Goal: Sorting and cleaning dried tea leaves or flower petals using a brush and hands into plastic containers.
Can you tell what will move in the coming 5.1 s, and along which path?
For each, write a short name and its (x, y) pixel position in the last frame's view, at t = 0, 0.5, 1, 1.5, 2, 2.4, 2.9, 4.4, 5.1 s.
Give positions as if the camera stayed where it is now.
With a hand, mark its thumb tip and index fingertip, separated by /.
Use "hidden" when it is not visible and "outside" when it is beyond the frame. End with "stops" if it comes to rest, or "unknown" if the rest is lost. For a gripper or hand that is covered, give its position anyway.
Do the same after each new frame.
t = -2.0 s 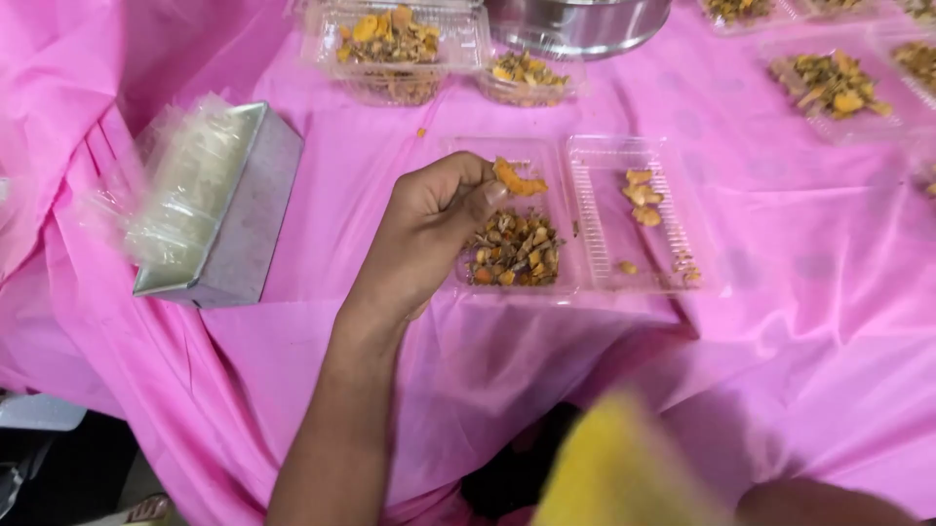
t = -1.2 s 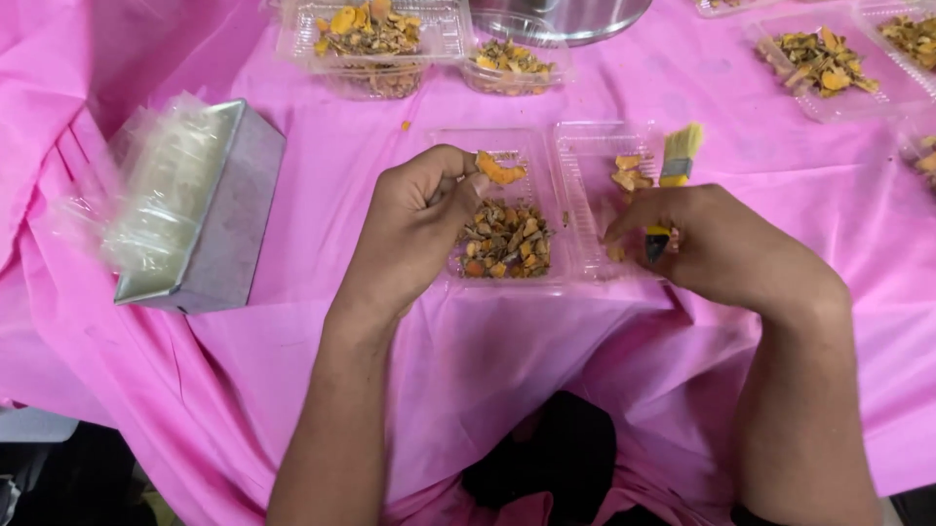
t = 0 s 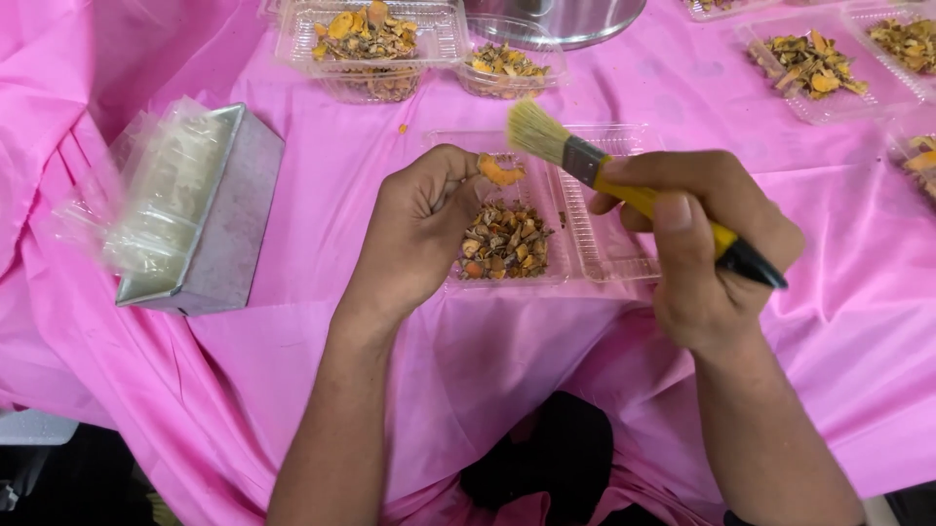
yellow-handled brush: (643, 194) (632, 195) (576, 172) (596, 191) (573, 214) (598, 253) (555, 281) (548, 189) (590, 176)
curved orange dried slice: (499, 172) (480, 159) (505, 176) (544, 183) (527, 198) (482, 171) (474, 162) (609, 159) hidden
left hand: (478, 184)/(498, 192) (471, 166)/(480, 187) (501, 185)/(515, 198) (526, 198)/(533, 201) (524, 208)/(521, 226) (483, 204)/(457, 211) (471, 189)/(453, 203) (454, 189)/(463, 197) (502, 211)/(515, 217)
right hand: (650, 202)/(606, 197) (624, 203)/(587, 198) (555, 202)/(549, 181) (555, 191)/(557, 185) (535, 210)/(539, 207) (597, 247)/(568, 220) (576, 270)/(551, 235) (526, 247)/(519, 251) (541, 212)/(534, 211)

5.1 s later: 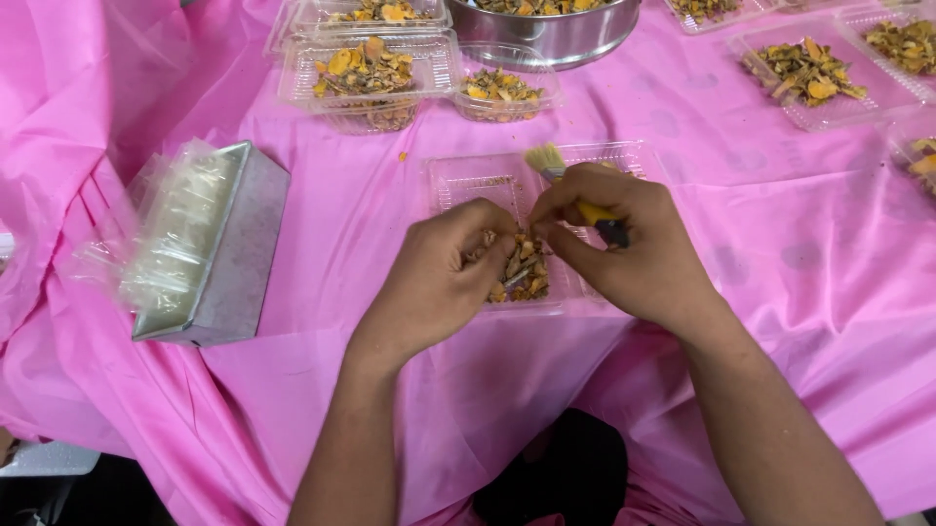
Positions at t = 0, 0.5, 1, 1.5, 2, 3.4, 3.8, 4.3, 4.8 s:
yellow-handled brush: (581, 202) (565, 203) (577, 206) (652, 268) (602, 271) (669, 236) (634, 259) (599, 199) (547, 220)
small oval yellow dried slice: (526, 232) (518, 213) (517, 217) (504, 200) (500, 195) (516, 214) (496, 213) (543, 196) (588, 180)
left hand: (498, 238)/(511, 244) (502, 237)/(503, 244) (510, 240)/(504, 247) (492, 236)/(475, 243) (488, 234)/(474, 244) (512, 224)/(519, 236) (495, 215)/(503, 221) (510, 228)/(518, 233) (463, 222)/(476, 217)
right hand: (535, 238)/(528, 238) (525, 211)/(521, 203) (530, 212)/(532, 210) (630, 244)/(627, 235) (604, 260)/(581, 247) (642, 228)/(625, 207) (633, 246)/(610, 230) (550, 221)/(554, 213) (553, 279)/(509, 261)

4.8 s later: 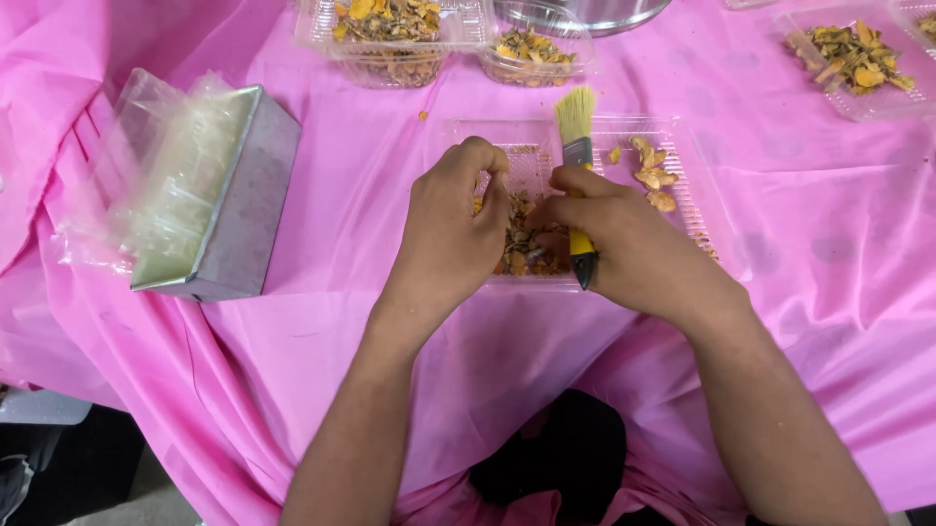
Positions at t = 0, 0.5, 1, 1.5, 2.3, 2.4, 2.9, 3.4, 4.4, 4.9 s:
yellow-handled brush: (579, 190) (624, 189) (644, 184) (726, 190) (678, 180) (622, 201) (626, 213) (615, 215) (611, 191) (648, 148)
long brown dried piece: hidden (545, 215) (560, 210) (549, 184) (549, 183) (549, 195) (557, 208) (551, 216) (544, 188) (584, 182)
left hand: (491, 185)/(505, 181) (530, 204)/(544, 218) (541, 217)/(554, 229) (521, 197)/(531, 215) (525, 193)/(534, 213) (532, 203)/(541, 218) (551, 210)/(561, 218) (546, 223)/(550, 229) (527, 200)/(520, 213) (462, 189)/(474, 179)
right hand: (578, 254)/(534, 232) (555, 223)/(555, 222) (590, 195)/(578, 182) (739, 168)/(679, 179) (660, 180)/(636, 159) (582, 207)/(585, 183) (576, 211)/(576, 200) (576, 215)/(568, 205) (588, 186)/(567, 174) (632, 163)/(592, 155)

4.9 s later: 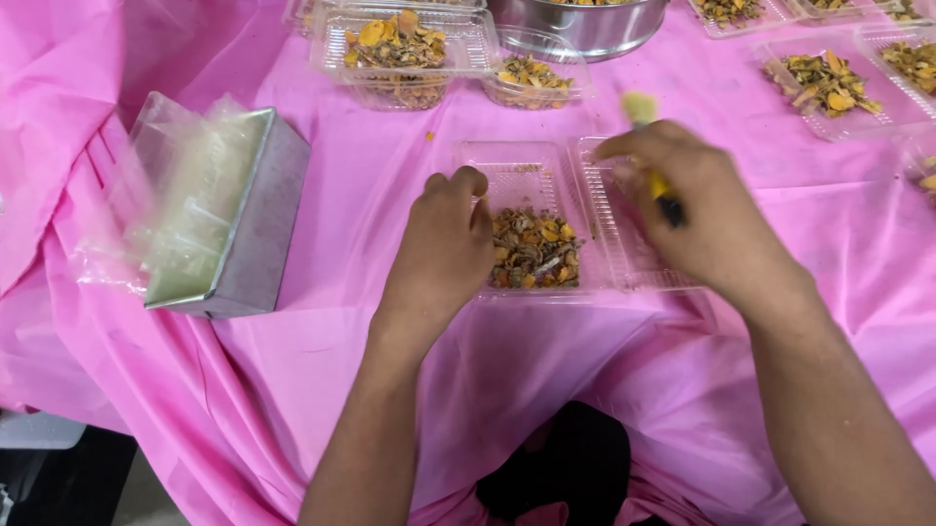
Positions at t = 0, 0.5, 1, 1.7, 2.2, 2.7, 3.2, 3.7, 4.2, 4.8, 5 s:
yellow-handled brush: (655, 168) (524, 223) (600, 217) (642, 218) (627, 230) (697, 237) (615, 223) (648, 211) (739, 222) (673, 192) (705, 146)
long brown dried piece: (593, 202) (628, 198) stops
round orange dried slice: hidden hidden (543, 225) (574, 228) (568, 223) (548, 205) (559, 215) (582, 229) (572, 210) (613, 188) hidden
left hand: (478, 207)/(488, 197) (469, 242)/(481, 223) (513, 212)/(530, 223) (544, 222)/(550, 234) (553, 245)/(553, 255) (526, 224)/(522, 231) (538, 226)/(545, 236) (574, 238)/(589, 243) (566, 216)/(563, 233) (570, 211)/(587, 212) (519, 187)/(531, 188)
right hand: (641, 182)/(602, 175) (506, 286)/(510, 267) (558, 223)/(551, 212) (586, 227)/(585, 220) (577, 259)/(585, 238) (670, 233)/(645, 210) (577, 234)/(584, 209) (590, 229)/(600, 206) (697, 230)/(680, 191) (610, 200)/(617, 169) (665, 151)/(661, 130)

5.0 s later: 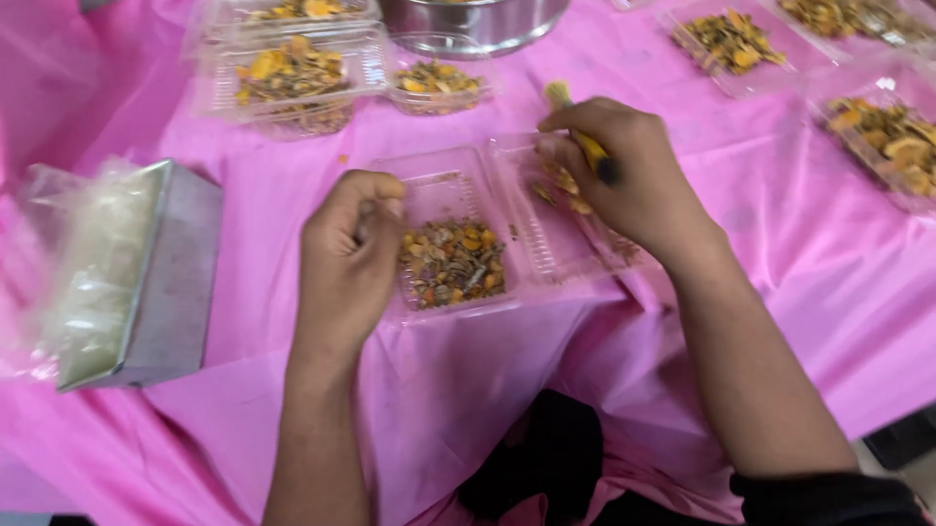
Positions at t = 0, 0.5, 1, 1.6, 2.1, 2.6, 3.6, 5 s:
yellow-handled brush: (584, 137) (425, 214) (472, 188) (517, 192) (573, 202) (518, 272) (543, 274) (579, 197)
reddish-orange dried slice: hidden hidden (419, 233) (462, 235) (446, 218) (417, 198) (422, 207) (455, 218)
left hand: (407, 208)/(419, 208) (364, 211)/(377, 204) (394, 217)/(411, 205) (446, 237)/(453, 248) (435, 229)/(427, 246) (422, 223)/(416, 238) (417, 218)/(415, 239) (450, 238)/(455, 252)
right hand: (549, 148)/(539, 128) (467, 258)/(403, 258) (423, 239)/(413, 229) (459, 215)/(463, 211) (531, 195)/(522, 151) (512, 248)/(483, 229) (505, 262)/(476, 255) (521, 205)/(516, 176)

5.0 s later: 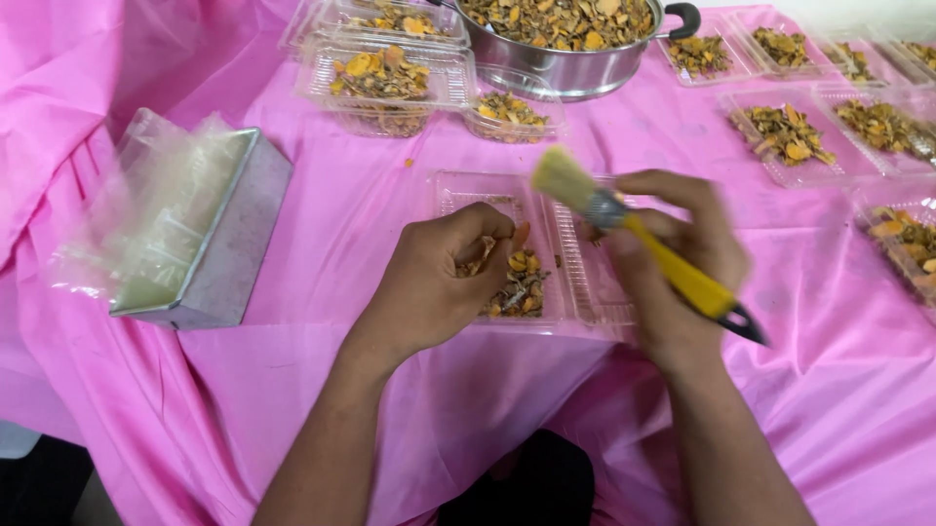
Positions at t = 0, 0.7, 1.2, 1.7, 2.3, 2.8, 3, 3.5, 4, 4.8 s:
yellow-handled brush: (646, 240) (569, 292) (602, 292) (599, 225) (508, 214) (517, 210) (540, 213) (573, 226) (568, 237) (601, 240)
reddish-orange dried slice: (521, 235) (485, 211) (481, 201) hidden hidden hidden hidden hidden hidden hidden
narrow yellow-orange dried slice: hidden hidden hidden hidden hidden hidden hidden (508, 229) (505, 232) (531, 232)
left hand: (511, 253)/(514, 266) (477, 219)/(485, 234) (470, 214)/(481, 229) (499, 230)/(511, 223) (438, 250)/(464, 206) (448, 241)/(463, 214) (463, 235)/(480, 232) (490, 248)/(506, 249) (497, 243)/(516, 242) (503, 237)/(512, 246)
right hand: (591, 236)/(590, 209) (563, 273)/(566, 243) (564, 277)/(551, 255) (558, 215)/(557, 213) (501, 246)/(468, 238) (486, 242)/(476, 239) (483, 239)/(487, 232) (518, 225)/(528, 229) (515, 227)/(528, 228) (543, 222)/(551, 220)

